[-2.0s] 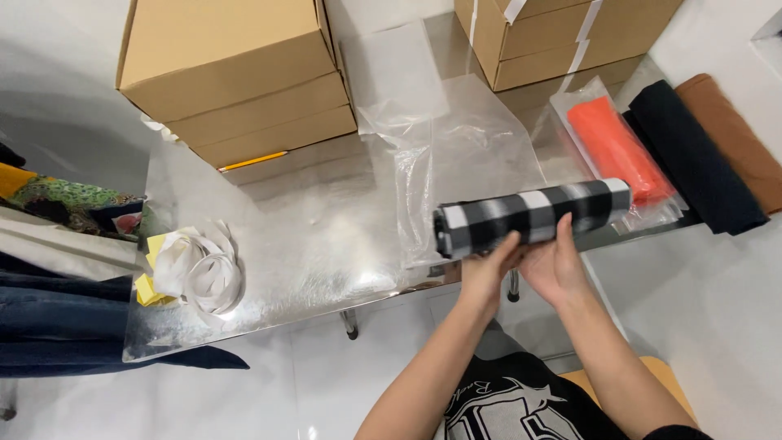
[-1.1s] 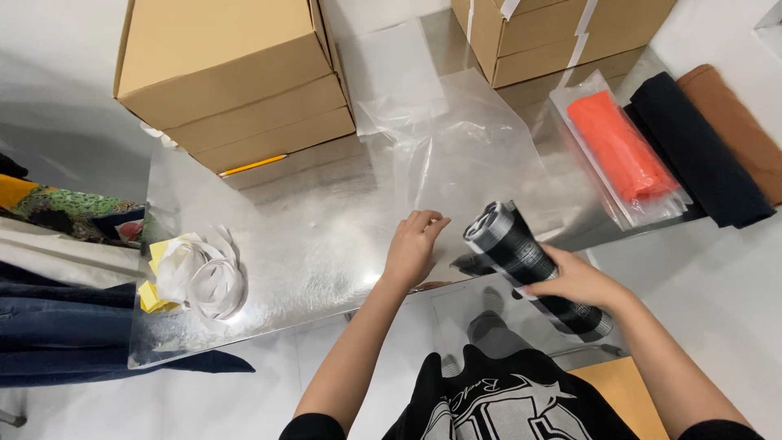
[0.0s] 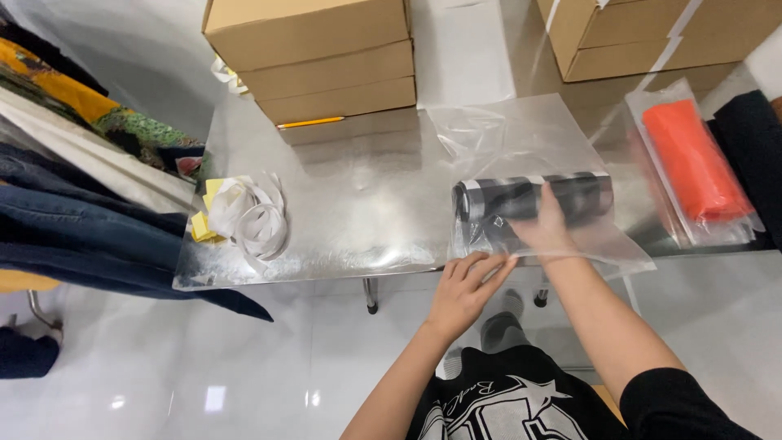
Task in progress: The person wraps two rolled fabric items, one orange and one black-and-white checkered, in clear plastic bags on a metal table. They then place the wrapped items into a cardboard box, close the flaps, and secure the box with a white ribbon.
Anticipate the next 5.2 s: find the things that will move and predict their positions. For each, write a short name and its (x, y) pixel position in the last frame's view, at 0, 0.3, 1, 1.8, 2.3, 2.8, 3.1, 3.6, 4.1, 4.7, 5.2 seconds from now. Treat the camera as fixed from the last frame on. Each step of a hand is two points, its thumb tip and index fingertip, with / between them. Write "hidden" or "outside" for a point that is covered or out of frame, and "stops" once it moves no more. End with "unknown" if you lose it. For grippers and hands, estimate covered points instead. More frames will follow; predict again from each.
black-and-white checkered fabric roll: (533, 198) (511, 201) (513, 196) (471, 145) (465, 124) (466, 129) (461, 124) (459, 122) (466, 132) stops
clear plastic bag: (532, 183) (513, 195) (517, 195) (493, 186) (486, 184) (487, 197) (491, 201) (489, 203) (489, 204) (492, 208) (478, 197)
left hand: (472, 271)/(514, 260) (449, 285)/(441, 261) (439, 255)/(442, 266) (431, 258)/(432, 271) (417, 261)/(411, 279) (422, 258)/(417, 275) (431, 268)/(425, 284) (430, 270)/(427, 286) (429, 268)/(430, 274) (423, 271)/(425, 279) (406, 240)/(390, 223)
right hand: (540, 175)/(511, 186) (511, 198)/(521, 230) (492, 239)/(492, 211) (462, 181)/(456, 157) (456, 156)/(452, 134) (476, 163)/(482, 139) (446, 170)/(452, 143) (466, 175)/(476, 150) (535, 253)/(556, 228) (628, 283)/(607, 280) (560, 197)/(546, 182)

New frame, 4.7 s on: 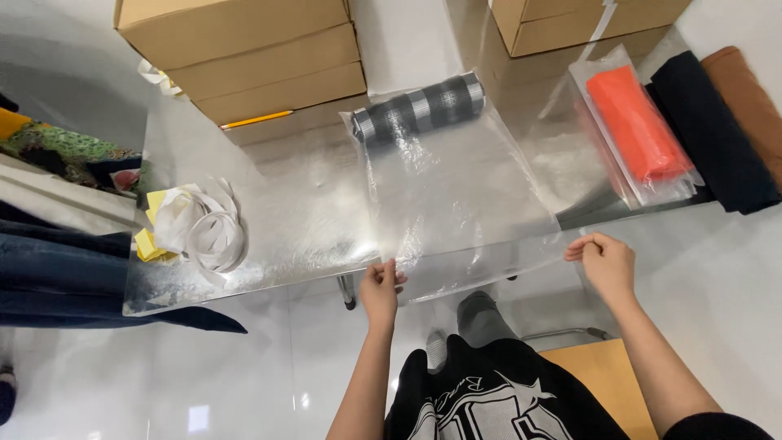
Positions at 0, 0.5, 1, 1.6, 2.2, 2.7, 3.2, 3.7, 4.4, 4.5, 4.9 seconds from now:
clear plastic bag: (455, 189) (439, 181) (439, 181) (439, 181) (439, 181) (435, 178) (441, 194) (440, 190) (439, 194) stops
left hand: (392, 263)/(395, 270) (370, 234)/(352, 218) (407, 136)/(389, 113) (406, 157)/(389, 128) (382, 178)/(370, 160) (375, 236)/(355, 221) (393, 285)/(376, 272) (387, 276)/(372, 269) (385, 275)/(357, 268) (382, 276)/(355, 269) (385, 288)/(358, 273)
right hand: (590, 249)/(570, 249) (519, 173)/(504, 159) (443, 112)/(432, 99) (434, 141)/(427, 113) (482, 154)/(483, 137) (519, 211)/(522, 214) (526, 240)/(526, 245) (501, 189)/(496, 179) (389, 153)/(370, 154) (392, 155)/(373, 156) (452, 155)/(429, 155)

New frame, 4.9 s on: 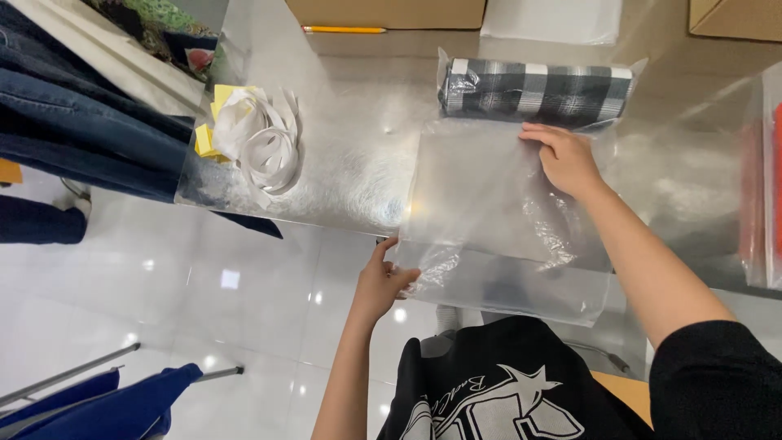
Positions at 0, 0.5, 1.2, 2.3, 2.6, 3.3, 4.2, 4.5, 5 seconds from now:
clear plastic bag: (513, 189) (520, 178) (520, 178) (523, 179) (525, 177) (527, 169) (521, 194) (530, 198) (532, 212)
left hand: (418, 272)/(396, 244) (490, 155)/(480, 132) (499, 146)/(483, 120) (495, 155)/(478, 125) (496, 159)/(480, 125) (472, 161)/(452, 134) (424, 268)/(414, 266) (428, 292)/(423, 291) (427, 287)/(414, 258)
right hand: (548, 147)/(520, 138) (549, 163)/(534, 140) (604, 162)/(599, 140) (624, 155)/(620, 163) (633, 146)/(632, 154) (563, 187)/(580, 158) (574, 304)/(581, 299) (605, 306)/(601, 309) (457, 307)/(452, 287)

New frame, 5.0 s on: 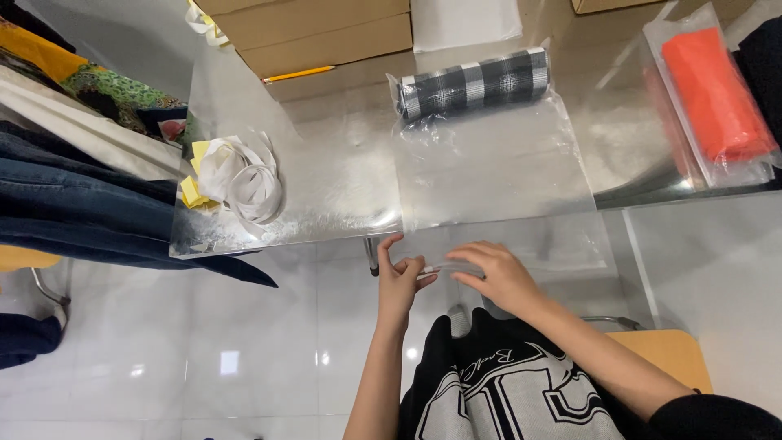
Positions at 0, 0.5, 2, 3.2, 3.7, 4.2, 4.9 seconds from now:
black-and-white checkered fabric roll: (473, 86) (473, 86) (473, 86) (473, 86) (477, 81) (477, 50) (482, 112)
clear plastic bag: (492, 169) (496, 155) (486, 151) (481, 149) (491, 128) (481, 26) (489, 140)
left hand: (420, 261)/(402, 241) (438, 219)/(435, 214) (395, 203)/(401, 207) (400, 172)/(396, 172) (385, 92)/(386, 96) outside/(376, 0) (396, 179)/(403, 190)
right hand: (453, 273)/(444, 257) (457, 225)/(456, 225) (605, 244)/(604, 241) (567, 152)/(571, 153) (601, 59)/(600, 59) outside (600, 156)/(589, 168)

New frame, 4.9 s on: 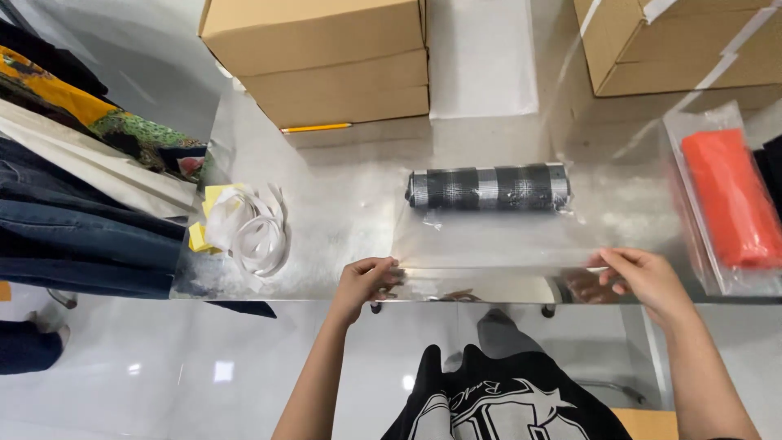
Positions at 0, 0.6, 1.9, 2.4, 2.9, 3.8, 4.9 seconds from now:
black-and-white checkered fabric roll: (487, 188) (487, 196) (482, 217) (482, 217) (482, 217) (482, 217) (481, 201)
clear plastic bag: (491, 222) (491, 234) (486, 247) (486, 247) (486, 247) (486, 247) (490, 230)
left hand: (393, 260)/(400, 268) (401, 279)/(400, 282) (465, 261)/(463, 228) (463, 258)/(461, 228) (445, 286)/(437, 255) (407, 280)/(396, 265) (392, 213)/(395, 216)
right hand: (603, 253)/(591, 262) (589, 263)/(586, 266) (477, 259)/(475, 223) (462, 274)/(458, 244) (485, 273)/(482, 248) (573, 255)/(583, 239) (582, 203)/(575, 200)

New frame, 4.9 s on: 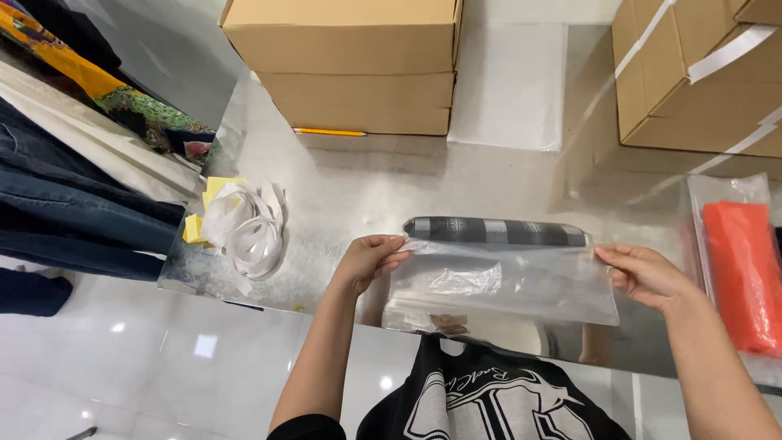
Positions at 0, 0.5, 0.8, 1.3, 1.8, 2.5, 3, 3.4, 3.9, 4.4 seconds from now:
black-and-white checkered fabric roll: (495, 238) (519, 180) (507, 243) (504, 261) (499, 286) (498, 287) (501, 295) (632, 273) (690, 279) (690, 279)
clear plastic bag: (501, 271) (517, 187) (505, 249) (502, 267) (496, 290) (495, 291) (500, 300) (627, 276) (686, 281) (686, 281)
left hand: (402, 240)/(404, 242) (410, 200)/(412, 203) (410, 256)/(412, 259) (407, 277)/(404, 280) (398, 299)/(387, 305) (411, 299)/(398, 300) (410, 289)/(400, 289) (430, 283)/(423, 277) (437, 280)/(436, 276) (404, 210)/(411, 203)
right hand: (600, 255)/(593, 251) (628, 219)/(632, 222) (601, 278)/(602, 285) (595, 303)/(592, 305) (593, 330)/(590, 332) (497, 238)/(511, 260) (512, 320)/(518, 272) (638, 303)/(676, 285) (605, 268)/(629, 242) (479, 106)/(467, 106)

